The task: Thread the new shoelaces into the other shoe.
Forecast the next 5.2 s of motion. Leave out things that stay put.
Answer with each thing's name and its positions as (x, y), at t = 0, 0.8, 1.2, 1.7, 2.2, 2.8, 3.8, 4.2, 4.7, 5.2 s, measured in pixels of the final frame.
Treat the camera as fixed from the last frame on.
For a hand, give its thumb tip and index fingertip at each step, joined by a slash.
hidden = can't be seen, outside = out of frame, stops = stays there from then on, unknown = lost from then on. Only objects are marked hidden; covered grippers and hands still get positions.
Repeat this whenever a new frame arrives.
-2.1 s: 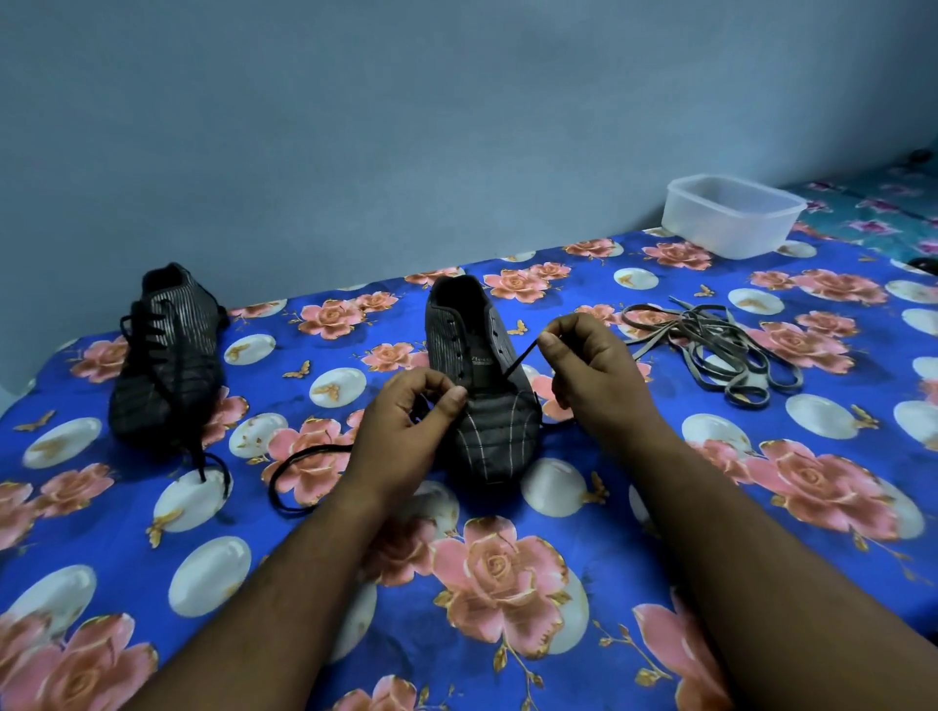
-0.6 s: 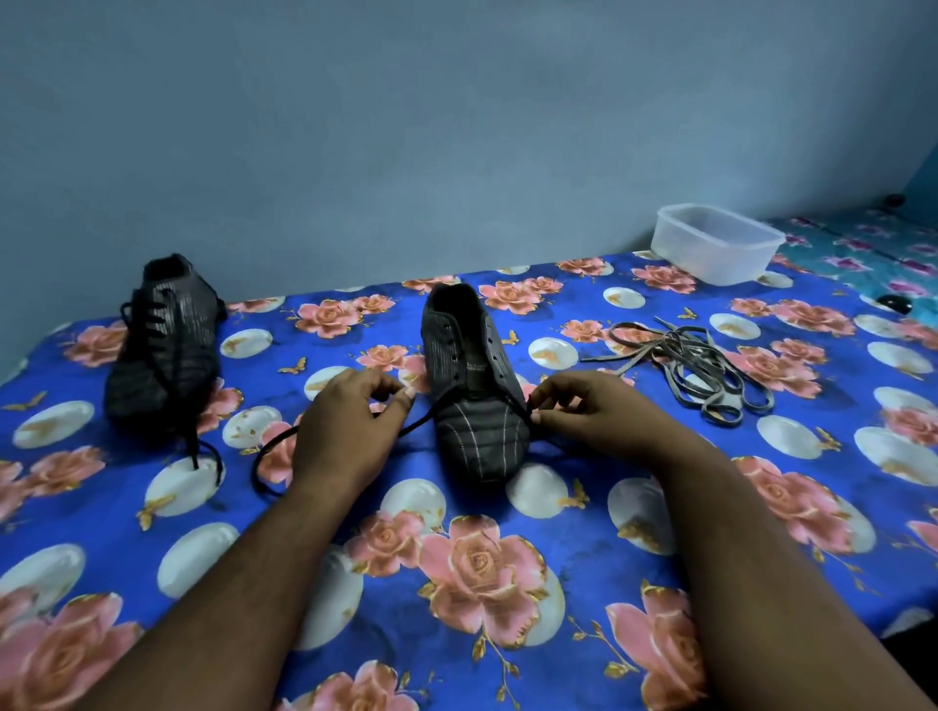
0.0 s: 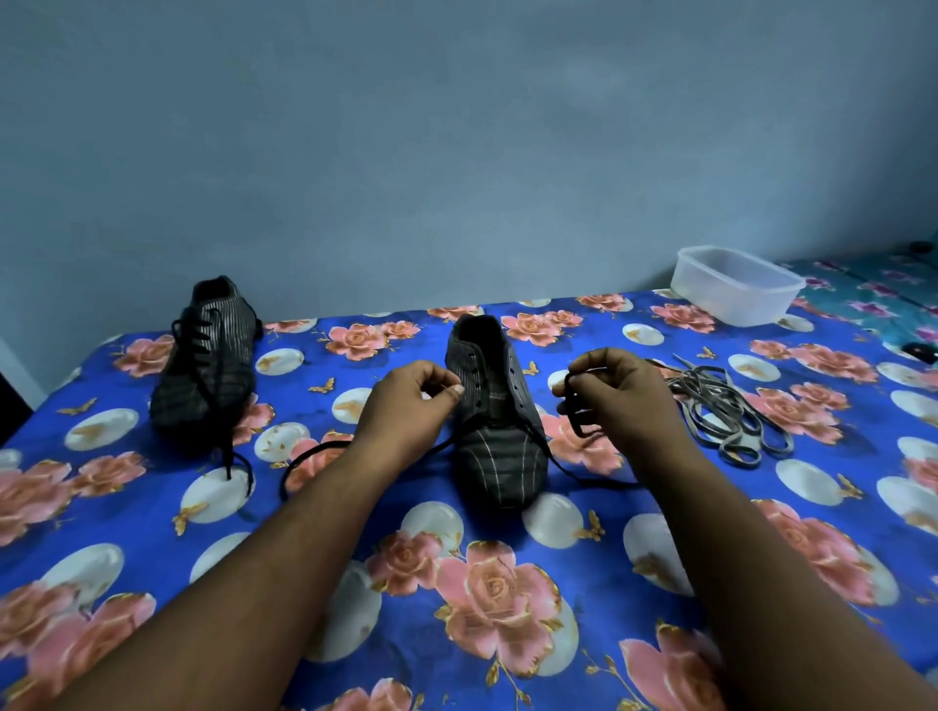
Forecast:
black shoelace: (491, 422) (345, 441) (337, 440) (330, 439) (336, 439) (459, 426) (460, 429) (467, 421) stops
left hand: (458, 384)/(456, 387) (500, 405)/(467, 359) (484, 390)/(456, 356) (456, 393)/(463, 382) (471, 405)/(476, 387) (459, 386)/(470, 385) (446, 374)/(395, 330) (441, 371)/(436, 380) (469, 392)/(463, 394) (463, 390)/(459, 395)
right hand: (575, 384)/(571, 375) (522, 380)/(519, 394) (506, 393)/(509, 402) (493, 405)/(499, 411) (488, 397)/(489, 400) (518, 383)/(515, 344) (514, 388)/(507, 356) (514, 387)/(508, 355) (516, 383)/(507, 356) (527, 370)/(509, 355)

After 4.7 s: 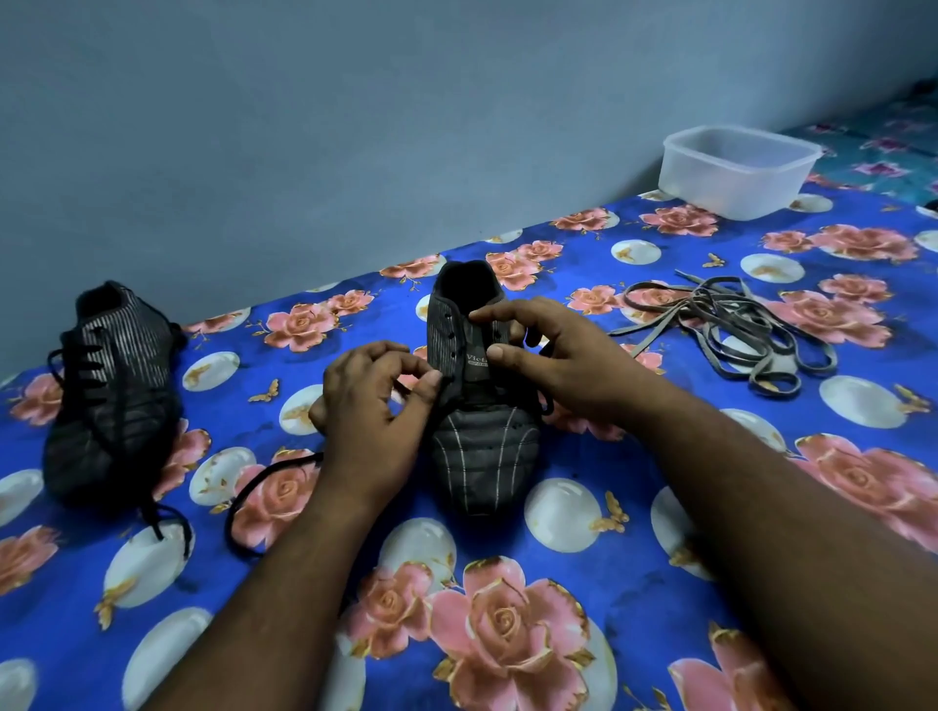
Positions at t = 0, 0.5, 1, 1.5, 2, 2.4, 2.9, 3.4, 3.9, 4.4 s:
black shoelace: (444, 403) (443, 404) (442, 407) (439, 409) (438, 414) (436, 414) (289, 462) (443, 402) stops
left hand: (433, 374)/(428, 375) (426, 371)/(424, 378) (385, 349)/(375, 335) (390, 359)/(389, 367) (392, 352)/(392, 367) (411, 346)/(412, 376) (447, 370)/(440, 381) (429, 357)/(440, 386) (428, 351)/(441, 386) (437, 350)/(427, 400)
right hand: (491, 350)/(473, 318) (502, 331)/(475, 316) (500, 330)/(473, 315) (497, 334)/(473, 315) (467, 385)/(473, 382) (464, 372)/(463, 367) (458, 370)/(453, 369) (514, 295)/(502, 314) (468, 380)/(466, 382) (466, 380)/(479, 383)

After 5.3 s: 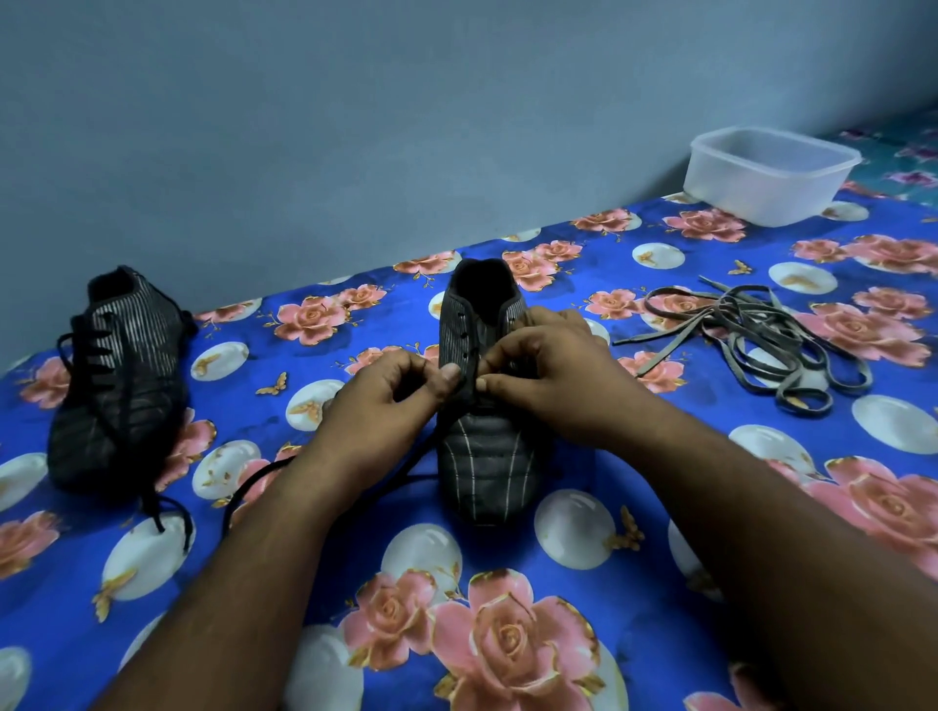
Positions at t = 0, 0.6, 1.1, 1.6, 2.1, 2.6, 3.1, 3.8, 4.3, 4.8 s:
black shoelace: (447, 419) (447, 420) (447, 420) (449, 419) (452, 409) (457, 382) (458, 389) (538, 348) (551, 361) (526, 344)
left hand: (455, 366)/(446, 390) (456, 383)/(451, 385) (451, 382)/(453, 384) (448, 370)/(453, 375) (408, 378)/(412, 381) (461, 388)/(424, 435) (441, 354)/(466, 377) (482, 386)/(481, 403) (514, 405)/(493, 414) (421, 374)/(425, 360)
right hand: (471, 377)/(479, 376) (472, 375)/(474, 374) (470, 378)/(475, 380) (469, 374)/(480, 379) (520, 330)/(511, 345) (499, 389)/(483, 371) (478, 388)/(472, 384) (708, 224)/(691, 256) (675, 246)/(661, 266) (778, 238)/(737, 258)

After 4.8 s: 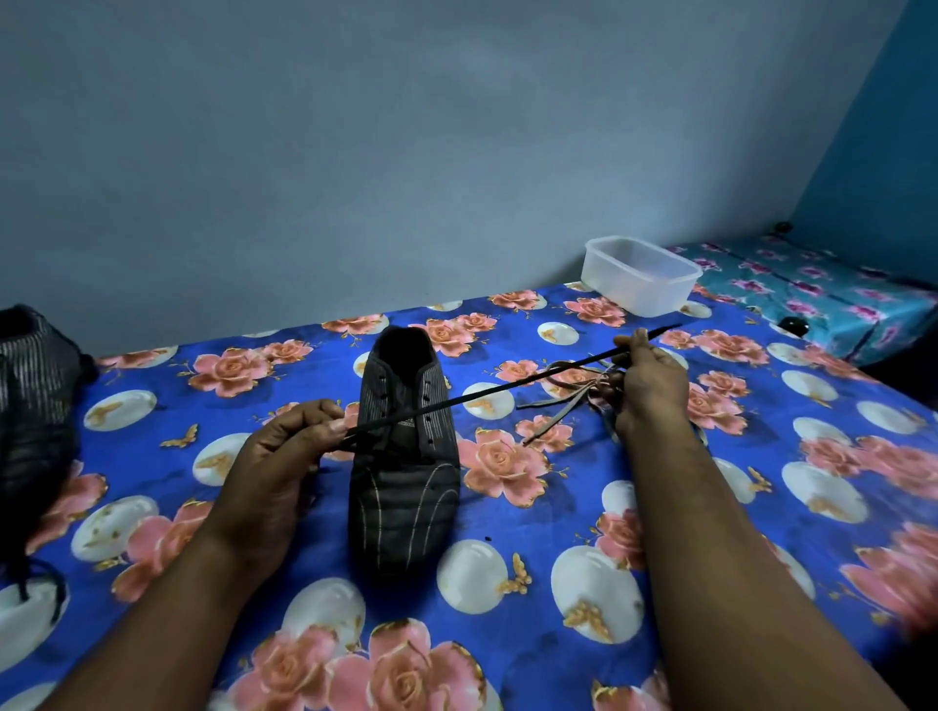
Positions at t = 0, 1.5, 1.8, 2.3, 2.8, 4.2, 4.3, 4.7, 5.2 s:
black shoelace: (440, 406) (455, 442) (426, 441) (426, 439) (365, 424) (267, 447) (269, 447) (269, 448) (440, 434)
left hand: (340, 431)/(346, 418) (369, 426)/(368, 435) (394, 410)/(403, 375) (408, 404)/(417, 394) (254, 322)/(266, 330) (414, 444)/(415, 438) (416, 443)/(417, 437) (416, 440)/(416, 431) (409, 470)/(367, 393)
right hand: (640, 330)/(612, 343) (601, 368)/(609, 349) (445, 389)/(450, 379) (422, 396)/(426, 383) (435, 425)/(442, 422) (443, 444)/(441, 429) (443, 449)/(441, 436) (437, 439)/(442, 440) (513, 367)/(527, 351)

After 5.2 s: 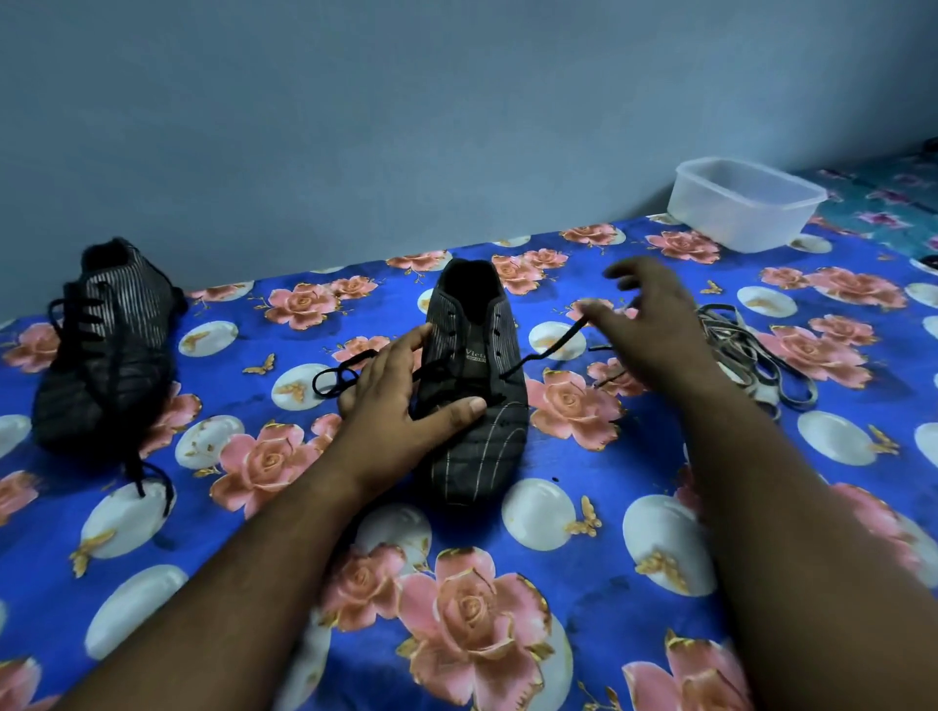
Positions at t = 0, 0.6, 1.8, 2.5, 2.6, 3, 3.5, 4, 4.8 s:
black shoelace: (506, 372) (516, 368) (517, 359) (352, 377) (351, 378) (351, 378) (354, 379) (352, 378) (477, 382)
left hand: (475, 404)/(431, 327) (480, 404)/(438, 334) (436, 365)/(433, 378) (480, 364)/(482, 380) (482, 367)/(482, 383) (484, 369)/(490, 382) (494, 361)/(493, 383) (494, 361)/(493, 367) (444, 378)/(442, 375)
right hand: (588, 303)/(604, 286) (632, 294)/(639, 298) (559, 337)/(560, 324) (517, 365)/(517, 361) (521, 367)/(520, 360) (505, 359)/(536, 381) (525, 365)/(523, 369) (515, 359)/(514, 359) (519, 357)/(523, 361)

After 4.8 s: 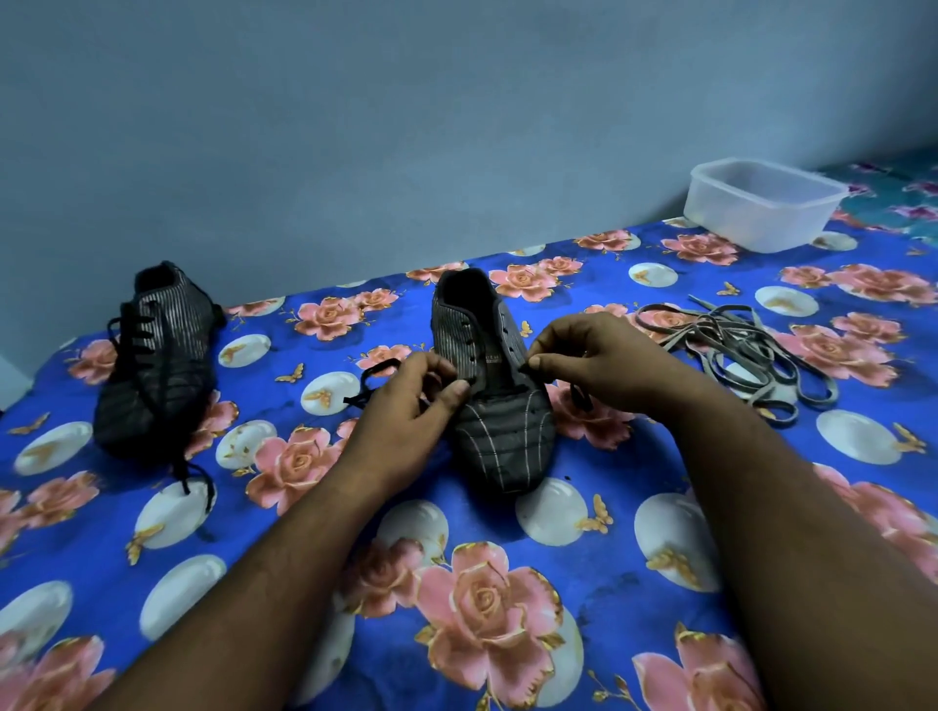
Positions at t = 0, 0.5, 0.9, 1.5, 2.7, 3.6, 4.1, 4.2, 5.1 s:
black striped shoe: (488, 384) (488, 384) (488, 384) (490, 385) (498, 412) stops
black shoelace: (491, 386) (498, 382) (534, 370) (534, 371) (479, 379) (467, 386) (494, 372) (492, 373) (472, 384)
left hand: (459, 383)/(457, 380) (438, 384)/(438, 397) (447, 368)/(441, 364) (491, 369)/(450, 344) (460, 368)/(465, 369) (434, 353)/(441, 363) (457, 359)/(453, 350) (466, 371)/(464, 368) (415, 346)/(413, 355)
right hand: (531, 361)/(535, 365) (541, 355)/(552, 361) (615, 299)/(617, 307) (568, 343)/(568, 347) (479, 367)/(482, 356) (509, 344)/(494, 347) (529, 326)/(503, 315) stops

